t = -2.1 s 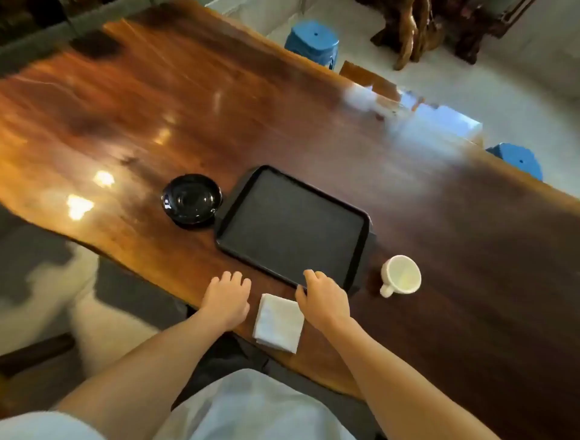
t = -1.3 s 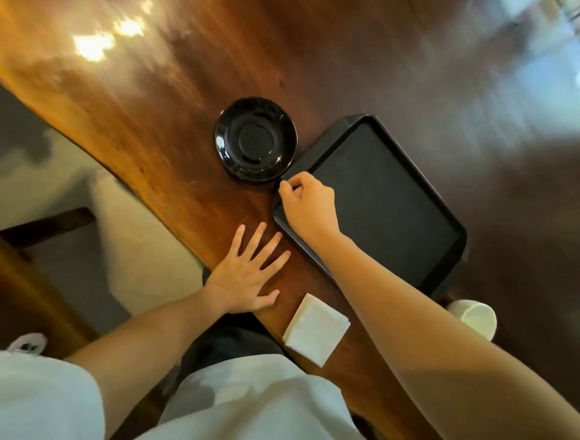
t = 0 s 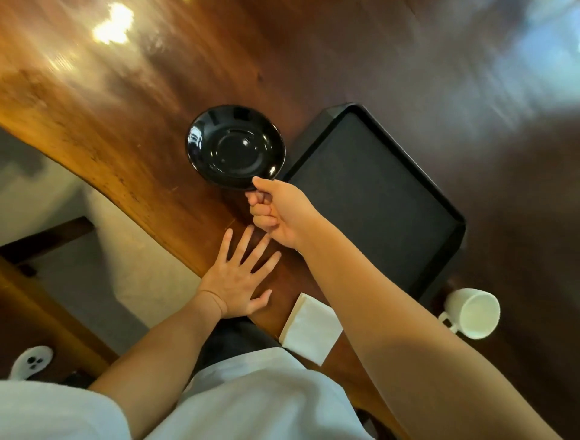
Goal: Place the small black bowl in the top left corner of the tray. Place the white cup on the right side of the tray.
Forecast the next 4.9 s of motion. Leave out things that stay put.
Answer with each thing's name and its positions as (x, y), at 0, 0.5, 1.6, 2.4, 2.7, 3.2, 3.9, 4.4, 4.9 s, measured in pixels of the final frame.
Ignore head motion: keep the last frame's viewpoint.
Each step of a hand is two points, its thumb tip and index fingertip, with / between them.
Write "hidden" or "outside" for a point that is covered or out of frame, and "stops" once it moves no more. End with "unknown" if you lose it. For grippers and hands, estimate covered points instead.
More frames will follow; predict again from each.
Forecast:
small black bowl: (236, 147) (332, 159) (358, 152) stops
white cup: (472, 313) (472, 313) (472, 313) (472, 313) (472, 313) (472, 313) (478, 315) (495, 303) (457, 250)
right hand: (254, 184)/(249, 197) (334, 195)/(327, 204) (348, 187)/(337, 192) (375, 235)/(368, 226) (408, 288)/(405, 284) (449, 328)/(446, 327) (451, 321)/(440, 314) (471, 314)/(457, 308) (437, 265)/(425, 264)

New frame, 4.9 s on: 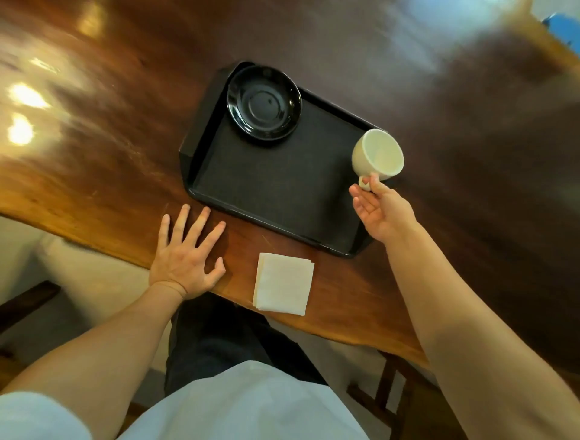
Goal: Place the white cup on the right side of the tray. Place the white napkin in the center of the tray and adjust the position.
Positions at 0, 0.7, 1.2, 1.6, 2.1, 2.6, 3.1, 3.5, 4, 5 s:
white cup: (378, 155) (372, 136) (350, 146) stops
folded white napkin: (284, 284) (284, 284) (284, 284) (284, 284) (278, 283) (268, 273) (289, 187) (281, 193) (284, 188) (285, 189)
right hand: (368, 177)/(359, 181) (359, 161)/(350, 165) (334, 174)/(335, 178) (297, 254)/(298, 242) (284, 291)/(288, 247) (283, 276)/(277, 262) (306, 183)/(289, 172) (302, 183)/(284, 176) (307, 180)/(296, 172) (336, 172)/(334, 177)

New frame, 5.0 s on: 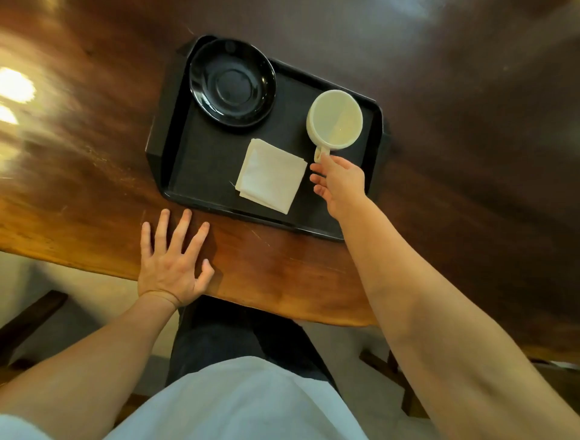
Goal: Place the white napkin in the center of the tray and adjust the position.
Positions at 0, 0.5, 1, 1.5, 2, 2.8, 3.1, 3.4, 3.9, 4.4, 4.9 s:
white cup: (334, 121) (352, 112) (369, 114) stops
right hand: (322, 154)/(320, 159) (340, 149)/(337, 151) (359, 148)/(359, 154) (298, 149)/(292, 158) (258, 125)/(263, 131) (266, 125)/(266, 125) (287, 160)/(288, 154) (290, 171)/(289, 153) (294, 166)/(278, 152) (294, 148)/(281, 126) (268, 185)/(283, 153)

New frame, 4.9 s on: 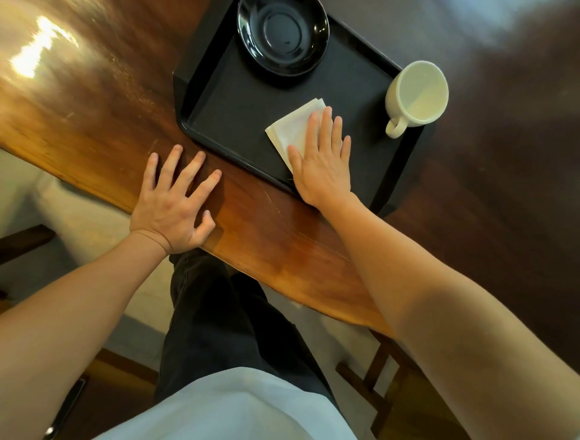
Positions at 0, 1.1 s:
right hand: (294, 146)/(317, 117) (322, 216)/(326, 186)

